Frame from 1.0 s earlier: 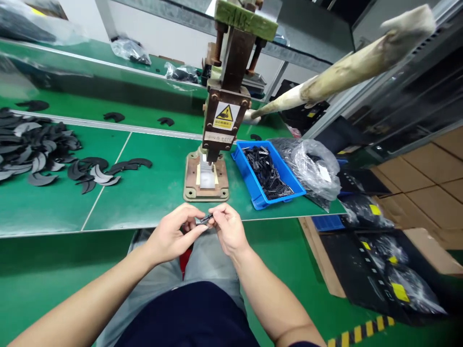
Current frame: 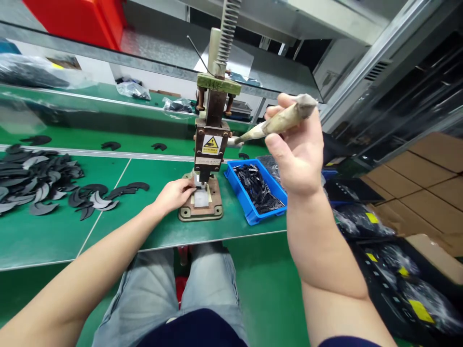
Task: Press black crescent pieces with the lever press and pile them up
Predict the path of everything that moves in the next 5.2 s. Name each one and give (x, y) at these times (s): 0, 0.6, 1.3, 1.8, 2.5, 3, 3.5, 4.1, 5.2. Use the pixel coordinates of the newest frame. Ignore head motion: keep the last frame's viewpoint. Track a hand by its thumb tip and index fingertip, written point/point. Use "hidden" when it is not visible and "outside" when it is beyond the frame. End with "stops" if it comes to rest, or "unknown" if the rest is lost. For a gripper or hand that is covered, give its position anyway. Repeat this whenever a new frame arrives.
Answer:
tape-wrapped press lever: (273, 124) (253, 167) (244, 173) (244, 171) (246, 174) (246, 174) (245, 170) stops
black crescent piece: (138, 186) (138, 186) (141, 182) (163, 184) (197, 180) (197, 181) stops
black crescent piece: (121, 191) (121, 191) (121, 191) (121, 191) (121, 191) (121, 191) (121, 191) (124, 187) (164, 185)
left hand: (195, 188)/(194, 189) (196, 187)/(199, 190) (142, 186)/(148, 177) (169, 188)/(164, 188) (200, 183)/(190, 185) (202, 186)/(195, 186) unknown
right hand: (272, 134)/(286, 101) (253, 180)/(254, 191) (241, 200)/(244, 204) stops

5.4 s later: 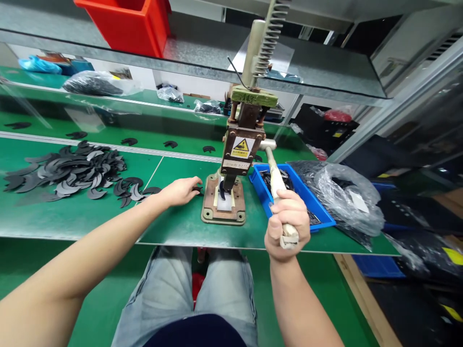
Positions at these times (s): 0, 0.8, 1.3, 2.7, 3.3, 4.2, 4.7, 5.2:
tape-wrapped press lever: (277, 180) (277, 181) (276, 180) (321, 129) stops
black crescent piece: (222, 191) (222, 191) (222, 191) (219, 228) (216, 229) (218, 221) (282, 159) (274, 159)
black crescent piece: (197, 190) (211, 187) (215, 188) (202, 228) (199, 231) (220, 238) hidden hidden
left hand: (198, 193)/(202, 188) (218, 185)/(210, 187) (222, 188)/(214, 189) (214, 225)/(200, 227) (212, 224)/(201, 224) (225, 232)/(224, 231) (216, 234)/(211, 240) (215, 235)/(210, 240)
right hand: (272, 217)/(275, 220) (273, 217)/(275, 221) (273, 216)/(276, 221) (212, 228)/(214, 226) (216, 235)/(214, 231) (231, 234)/(228, 231) (284, 158)/(283, 156) (295, 162)/(293, 164)

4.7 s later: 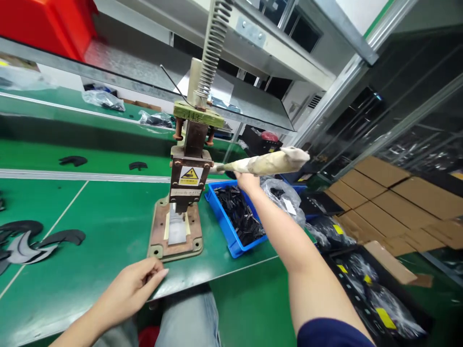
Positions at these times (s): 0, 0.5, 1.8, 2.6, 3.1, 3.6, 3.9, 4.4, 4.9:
tape-wrapped press lever: (257, 165) (257, 165) (257, 165) (257, 165) (257, 165) (253, 166) (250, 182) (222, 203) (222, 204)
thin black plastic strip: hidden hidden (245, 206) (170, 293) (173, 271) (170, 218) hidden hidden hidden
black crescent piece: (65, 236) (65, 236) (65, 236) (65, 236) (65, 236) (65, 236) (65, 236) (65, 236) (79, 222)
left hand: (165, 273)/(159, 282) (164, 274)/(158, 282) (164, 273)/(158, 279) (168, 303)/(170, 293) (173, 283)/(169, 273) (173, 218)/(169, 216) (171, 219)/(174, 220) (150, 223)/(156, 217) (79, 227)/(85, 222)
right hand: (232, 174)/(232, 172) (241, 176)/(240, 178) (244, 208)/(243, 202) (183, 279)/(173, 280) (185, 275)/(177, 259) (266, 177)/(263, 149) (247, 180)/(242, 177) (223, 236)/(220, 239) (221, 239)/(220, 238)

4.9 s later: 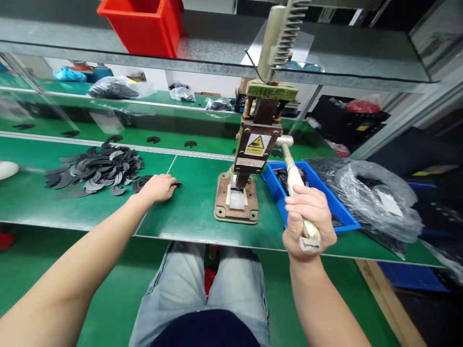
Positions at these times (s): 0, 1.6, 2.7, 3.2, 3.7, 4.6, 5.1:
tape-wrapped press lever: (294, 177) (293, 177) (278, 183) (286, 182) (288, 179) (293, 178) (295, 180)
black crescent piece: (176, 184) (231, 190) (235, 190) stops
black crescent piece: hidden hidden hidden hidden hidden (146, 192) (219, 190)
left hand: (176, 187)/(178, 185) (241, 187)/(239, 187) unknown

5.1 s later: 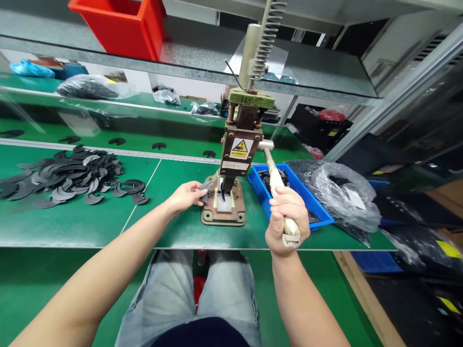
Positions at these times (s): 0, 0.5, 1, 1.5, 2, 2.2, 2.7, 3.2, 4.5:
tape-wrapped press lever: (276, 179) (275, 178) (292, 163) (322, 127) stops
black crescent piece: (223, 192) (223, 192) (223, 192) (218, 209) (216, 224) (212, 225) (213, 222) (218, 224) (279, 157)
black crescent piece: (206, 192) (214, 189) (214, 190) (203, 211) (202, 228) (201, 231) (210, 242) (215, 242) hidden
left hand: (213, 191)/(205, 191) (221, 190)/(211, 191) (222, 191)/(213, 192) (210, 210)/(199, 214) (211, 224)/(197, 227) (207, 219)/(199, 217) (215, 228)/(197, 240) (220, 227)/(202, 236) (215, 243)/(210, 248)
right hand: (275, 211)/(273, 211) (276, 211)/(274, 211) (304, 179)/(307, 159) (224, 216)/(226, 205) (215, 230)/(213, 227) (217, 234)/(214, 229) (220, 240)/(218, 235) (222, 239)/(222, 235) (276, 161)/(280, 157)

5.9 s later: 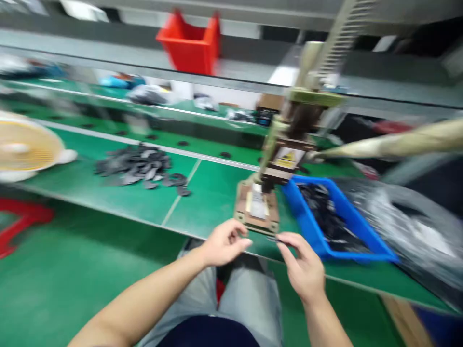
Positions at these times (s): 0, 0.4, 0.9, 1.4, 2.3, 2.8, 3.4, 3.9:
tape-wrapped press lever: (391, 145) (391, 145) (391, 145) (391, 145) (388, 148) (327, 184) (318, 188) (320, 193)
thin black plastic strip: (262, 234) (240, 234) (236, 239) (237, 246) (249, 197) hidden hidden hidden
left hand: (247, 244)/(243, 237) (237, 245)/(235, 234) (234, 244)/(235, 241) (231, 251)/(233, 246) (247, 198)/(245, 198) (250, 198)/(252, 201) (175, 182)/(181, 176) (178, 177)/(181, 174)
right hand: (276, 244)/(274, 239) (246, 238)/(246, 233) (245, 243)/(240, 238) (245, 248)/(240, 240) (369, 178)/(402, 140) (324, 207)/(327, 216) (313, 221)/(310, 222) (319, 229)/(313, 235)

